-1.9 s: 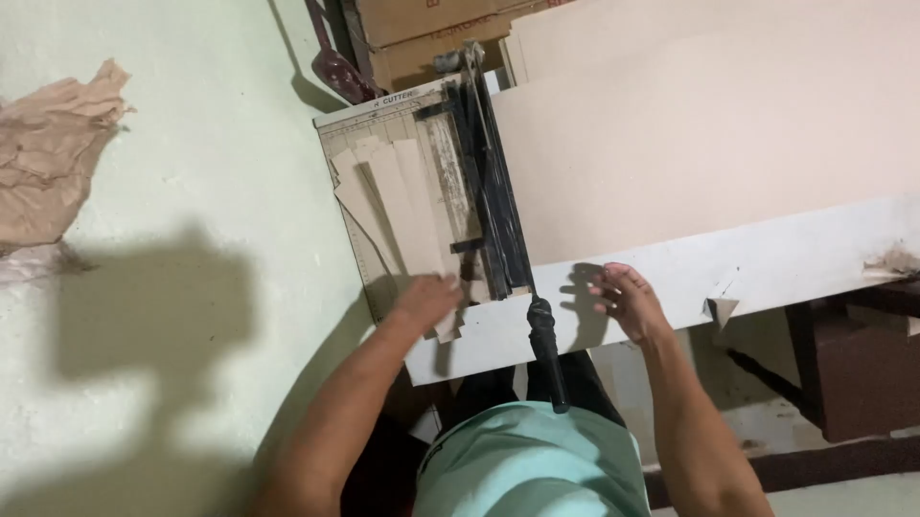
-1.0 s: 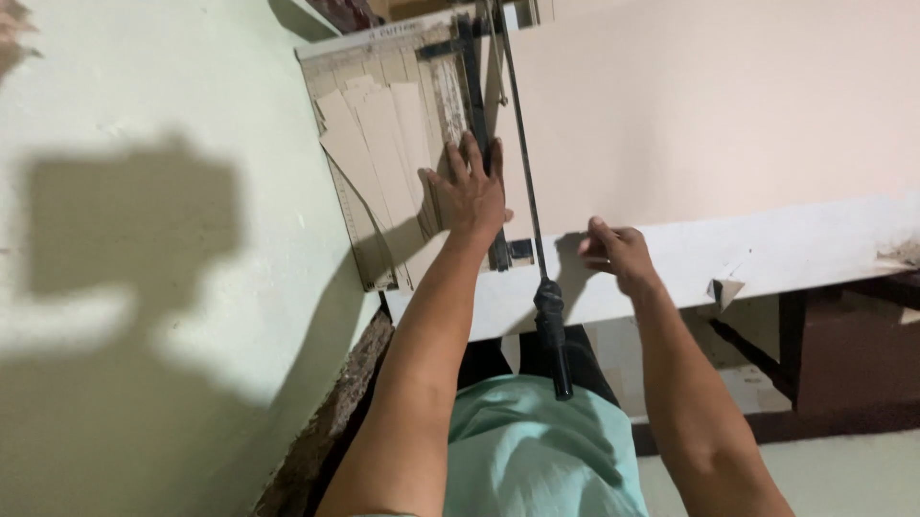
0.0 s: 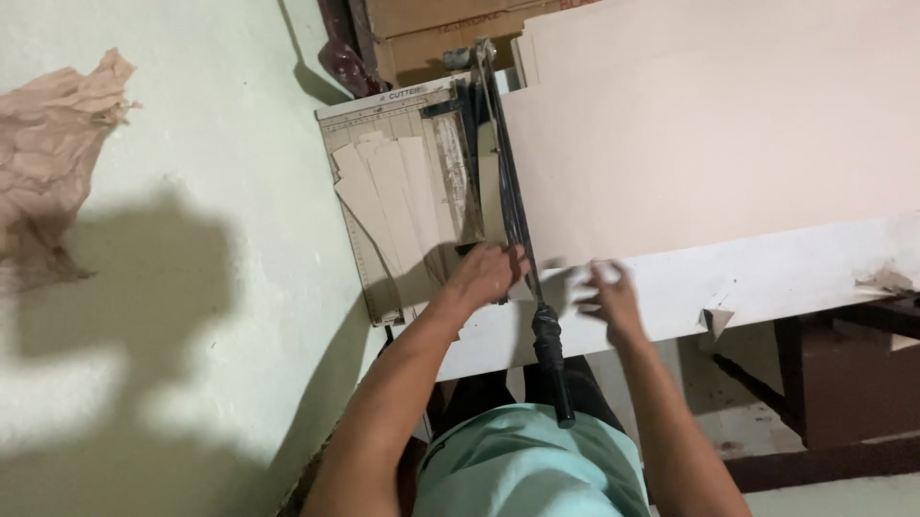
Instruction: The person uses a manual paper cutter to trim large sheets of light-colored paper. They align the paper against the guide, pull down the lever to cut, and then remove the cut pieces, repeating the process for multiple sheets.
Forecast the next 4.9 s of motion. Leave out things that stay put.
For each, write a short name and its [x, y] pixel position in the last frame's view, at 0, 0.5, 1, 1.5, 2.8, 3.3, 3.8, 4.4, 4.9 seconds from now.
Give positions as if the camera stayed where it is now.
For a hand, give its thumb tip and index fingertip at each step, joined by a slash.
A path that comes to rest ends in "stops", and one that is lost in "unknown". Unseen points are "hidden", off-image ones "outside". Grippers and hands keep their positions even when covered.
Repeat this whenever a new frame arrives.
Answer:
black-handled cutter lever: [530, 266] [530, 266] [530, 266] [530, 266] [530, 266] [527, 243] [532, 267] stops
large beige paper sheet: [726, 151] [707, 191] [677, 164] [680, 159] [688, 157] [688, 157] [705, 160] [693, 167] [697, 155]
beige paper strip: [492, 187] [417, 201] hidden hidden hidden hidden hidden hidden hidden
beige paper strip: hidden hidden hidden hidden hidden [500, 165] [423, 208] hidden hidden
left hand: [511, 269]/[509, 270] [460, 260]/[451, 233] [507, 259]/[489, 196] [505, 258]/[491, 197] [499, 248]/[486, 183] [503, 248]/[498, 185] [475, 299]/[475, 301] [507, 233]/[493, 189] [501, 246]/[487, 195]
right hand: [590, 265]/[596, 266] [607, 279]/[616, 284] [597, 248]/[598, 251] [595, 249]/[598, 249] [555, 283]/[571, 270] [532, 347]/[550, 302] [626, 237]/[623, 251] [586, 264]/[582, 271] [560, 292]/[574, 276]

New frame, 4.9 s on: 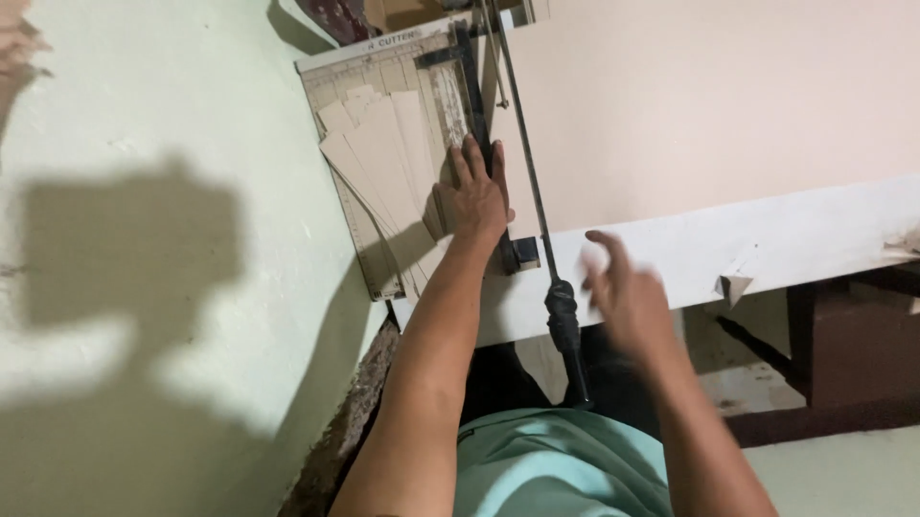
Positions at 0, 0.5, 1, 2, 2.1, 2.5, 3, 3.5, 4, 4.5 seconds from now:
large beige paper sheet: [726, 108] [726, 108] [759, 106] [735, 105] [735, 105] [735, 105] [742, 115] [708, 110] [700, 103] [700, 103]
beige paper strip: hidden [508, 127] [404, 178] hidden hidden hidden hidden hidden hidden hidden
beige paper strip: hidden hidden hidden hidden hidden [507, 134] [429, 176] hidden hidden hidden
left hand: [506, 211]/[490, 153] [509, 211]/[507, 146] [472, 267]/[474, 265] [508, 214]/[493, 147] [509, 215]/[492, 146] [511, 213]/[503, 147] [483, 269]/[483, 269] [490, 201]/[485, 161] [506, 212]/[494, 141] [507, 203]/[505, 145]
right hand: [574, 262]/[588, 244] [544, 325]/[568, 274] [647, 205]/[651, 224] [580, 246]/[593, 239] [529, 310]/[564, 253] [534, 312]/[555, 271] [636, 203]/[625, 228] [586, 223]/[581, 231] [555, 271]/[574, 236] [541, 307]/[562, 279]

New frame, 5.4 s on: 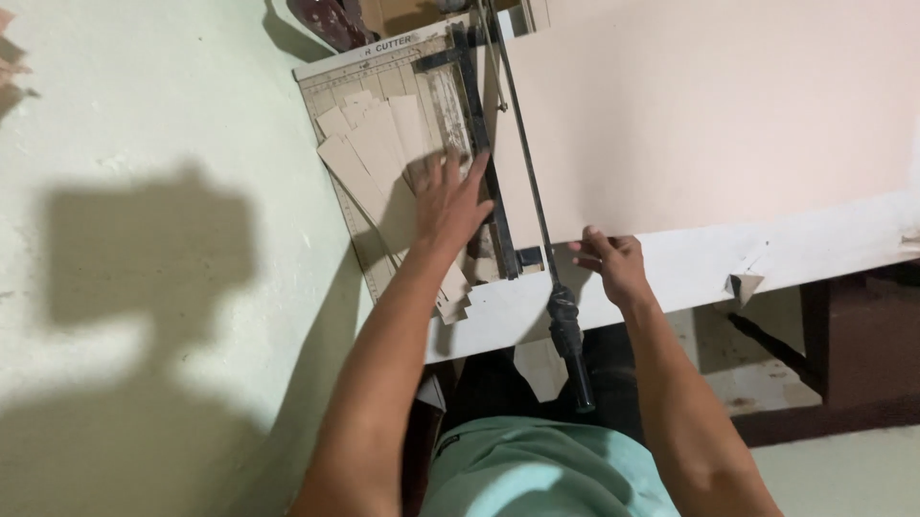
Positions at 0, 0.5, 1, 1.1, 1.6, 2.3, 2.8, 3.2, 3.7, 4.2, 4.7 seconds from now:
black-handled cutter lever: [548, 244] [546, 233] [535, 199] [532, 207] [547, 238] [547, 238] [534, 206] [549, 242] [549, 242] [549, 242] [532, 203]
large beige paper sheet: [704, 118] [718, 105] [718, 105] [718, 105] [722, 107] [680, 109] [699, 108] [699, 108] [682, 135] [678, 101] [678, 101]
beige paper strip: hidden hidden [506, 135] [506, 135] [468, 170] hidden hidden hidden hidden hidden hidden
left hand: [491, 202]/[482, 153] [510, 213]/[494, 139] [512, 213]/[494, 138] [513, 213]/[495, 139] [490, 279]/[492, 285] [512, 209]/[496, 140] [511, 207]/[496, 133] [507, 235]/[509, 229] [476, 230]/[476, 216] [505, 208]/[496, 142] [510, 213]/[498, 142]
right hand: [587, 227]/[580, 231] [531, 326]/[569, 269] [545, 304]/[556, 270] [542, 310]/[557, 270] [639, 208]/[642, 216] [593, 223]/[590, 239] [543, 302]/[559, 268] [613, 244]/[614, 242] [608, 238]/[604, 253] [587, 224]/[588, 247] [545, 315]/[557, 271]

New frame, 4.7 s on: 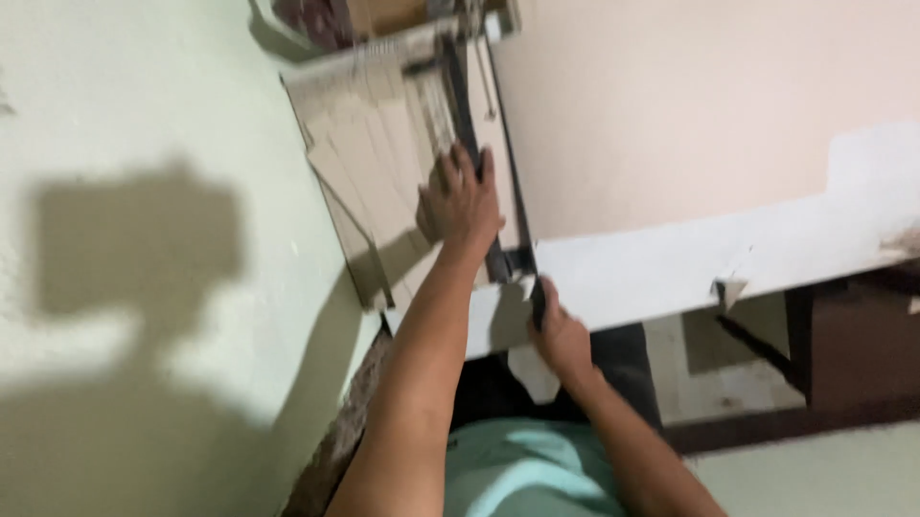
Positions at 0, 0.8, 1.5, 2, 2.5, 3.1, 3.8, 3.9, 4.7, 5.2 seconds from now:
black-handled cutter lever: [522, 215] [541, 251] stops
large beige paper sheet: [670, 122] [676, 133] [718, 119] [746, 109] [728, 98] [643, 140] [642, 129] [652, 130] [652, 130] [644, 135]
beige paper strip: [496, 144] [396, 192] hidden hidden hidden hidden hidden hidden hidden hidden
left hand: [501, 226]/[488, 156] [448, 280]/[449, 261] [436, 242]/[376, 207] [447, 250]/[380, 213] [446, 250]/[380, 214] [446, 252]/[378, 214] [501, 224]/[489, 150] [499, 221]/[488, 150] [503, 227]/[497, 240] [494, 218]/[489, 170]
right hand: [535, 326]/[546, 283] [694, 217]/[698, 229] unknown

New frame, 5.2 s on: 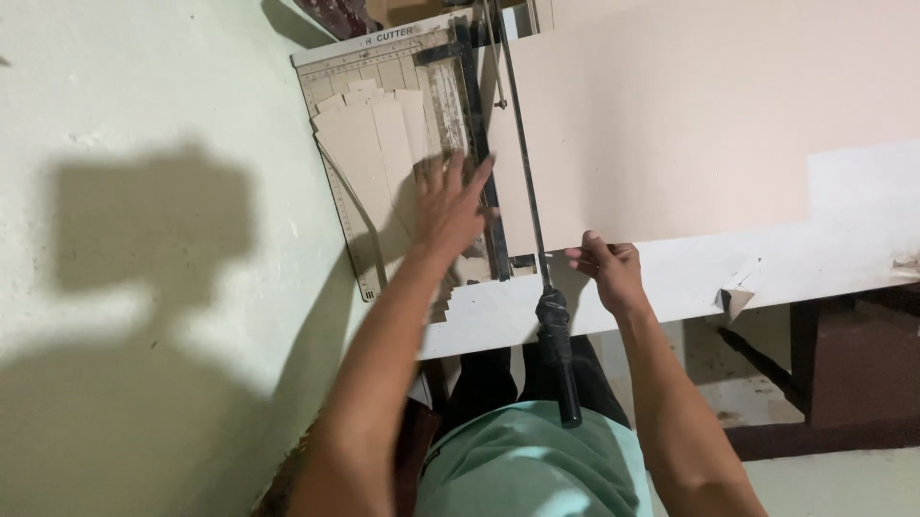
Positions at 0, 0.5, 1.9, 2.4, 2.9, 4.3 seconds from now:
black-handled cutter lever: [540, 247] [535, 238] [542, 245] [530, 204] [540, 243] [546, 235]
large beige paper sheet: [654, 129] [645, 124] [627, 123] [643, 114] [647, 125] [622, 123]
beige paper strip: hidden hidden hidden [508, 131] [463, 185] hidden
left hand: [494, 208]/[491, 158] [503, 218]/[494, 142] [510, 219]/[496, 156] [504, 220]/[495, 142] [503, 278]/[499, 287] [507, 214]/[522, 172]
right hand: [588, 234]/[582, 245] [510, 348]/[559, 276] [571, 229]/[567, 254] [536, 313]/[551, 271] [621, 222]/[623, 233] [546, 339]/[568, 279]

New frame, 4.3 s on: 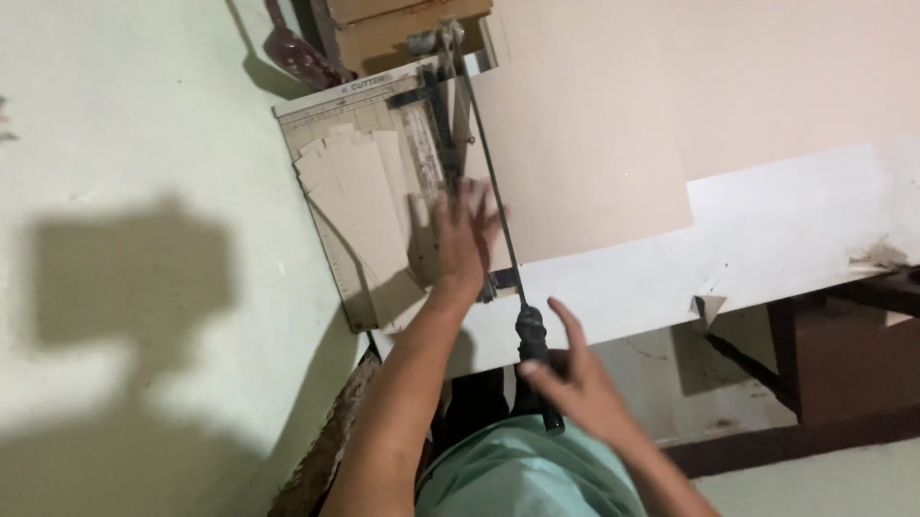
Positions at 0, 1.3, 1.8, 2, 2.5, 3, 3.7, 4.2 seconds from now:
large beige paper sheet: [586, 151] [586, 151] [586, 151] [586, 151] [544, 184] [549, 162] [549, 162] [535, 201]
beige paper strip: hidden hidden hidden hidden hidden hidden [472, 188] [366, 202]
left hand: [478, 242]/[488, 202] [478, 244]/[461, 176] [474, 242]/[490, 198] [482, 239]/[473, 261] [430, 263]/[425, 257] [476, 251]/[463, 184] [477, 243]/[476, 245] [437, 271]/[441, 261]
right hand: [520, 357]/[538, 298] [511, 334]/[538, 280] [535, 343]/[542, 300] [565, 288]/[558, 292] [547, 271]/[545, 288] [541, 264]/[539, 274] [554, 314]/[556, 300] [552, 278]/[547, 293]

